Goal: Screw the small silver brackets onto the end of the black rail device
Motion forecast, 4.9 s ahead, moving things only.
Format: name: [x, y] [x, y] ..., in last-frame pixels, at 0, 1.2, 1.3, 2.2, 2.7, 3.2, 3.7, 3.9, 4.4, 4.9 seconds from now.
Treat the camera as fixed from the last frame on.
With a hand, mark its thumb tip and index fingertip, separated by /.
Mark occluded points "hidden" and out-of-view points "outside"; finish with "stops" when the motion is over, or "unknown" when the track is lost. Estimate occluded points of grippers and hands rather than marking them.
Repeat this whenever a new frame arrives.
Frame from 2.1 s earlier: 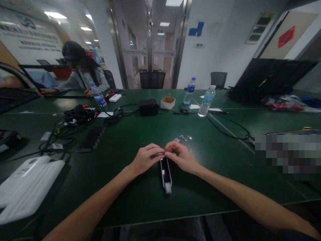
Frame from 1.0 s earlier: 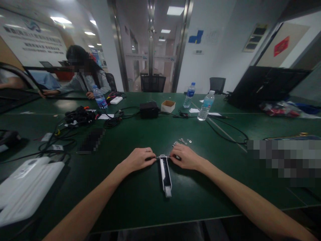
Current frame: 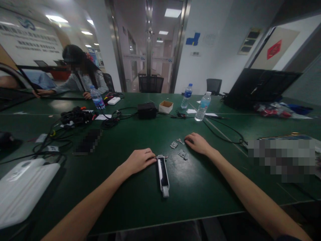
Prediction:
right hand: [187, 141]/[185, 140] [174, 146]/[174, 147] [168, 154]/[167, 155] [164, 158]/[164, 157] [169, 159]/[169, 160] [168, 158]/[168, 160] [185, 143]/[184, 143] [185, 144]/[184, 145] [166, 157]/[165, 158] [168, 155]/[168, 155]

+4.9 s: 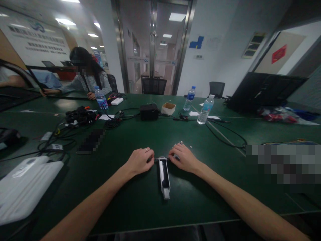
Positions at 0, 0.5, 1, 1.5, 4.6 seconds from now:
right hand: [169, 156]/[170, 157] [171, 160]/[171, 162] [172, 160]/[171, 162] [172, 160]/[172, 162] [185, 141]/[185, 143]

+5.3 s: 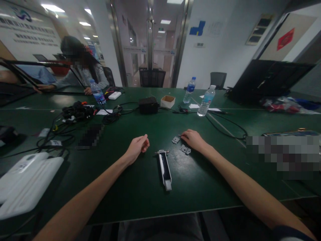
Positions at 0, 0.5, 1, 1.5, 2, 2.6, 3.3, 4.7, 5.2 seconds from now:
left hand: [149, 135]/[148, 144] [151, 140]/[149, 142] [152, 141]/[152, 142] [152, 139]/[147, 151] [162, 151]/[163, 150] [159, 150]/[158, 149] [153, 154]/[154, 153] [157, 154]/[157, 152] [159, 153]/[157, 149]
right hand: [182, 136]/[181, 137] [185, 139]/[184, 141] [186, 140]/[185, 142] [172, 146]/[171, 148] [168, 151]/[167, 154] [166, 152]/[165, 153] [168, 152]/[168, 151] stops

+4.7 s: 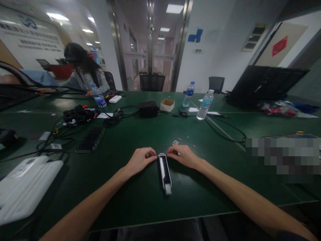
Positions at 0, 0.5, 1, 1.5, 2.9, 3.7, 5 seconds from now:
right hand: [167, 156]/[168, 155] [167, 154]/[166, 154] [164, 159]/[160, 157] [164, 159]/[161, 158] [169, 152]/[165, 152] [170, 157]/[168, 157] [170, 157]/[168, 157]

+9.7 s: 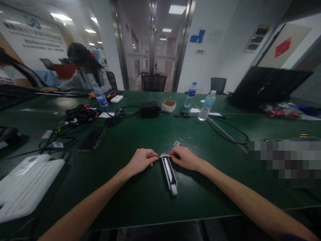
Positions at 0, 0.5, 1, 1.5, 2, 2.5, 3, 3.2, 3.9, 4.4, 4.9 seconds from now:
small silver bracket: [177, 143] [177, 143] [177, 143] [176, 144] [166, 148] [160, 156] [152, 158] stops
left hand: [158, 159]/[160, 158] [158, 160]/[161, 158] [158, 158]/[160, 152] [157, 154]/[157, 153] [159, 153]/[152, 159] [160, 157]/[161, 151] [152, 152]/[154, 152] [152, 153]/[154, 153] [154, 153]/[156, 153] [154, 155]/[156, 155] [153, 157]/[155, 157]
right hand: [172, 157]/[172, 158] [172, 157]/[171, 159] [171, 157]/[170, 157] [180, 145]/[178, 145] [171, 150]/[169, 149] [167, 160]/[162, 159] [171, 155]/[170, 155] [172, 156]/[170, 157] [171, 156]/[170, 157] [171, 155]/[171, 155] [182, 156]/[179, 153]

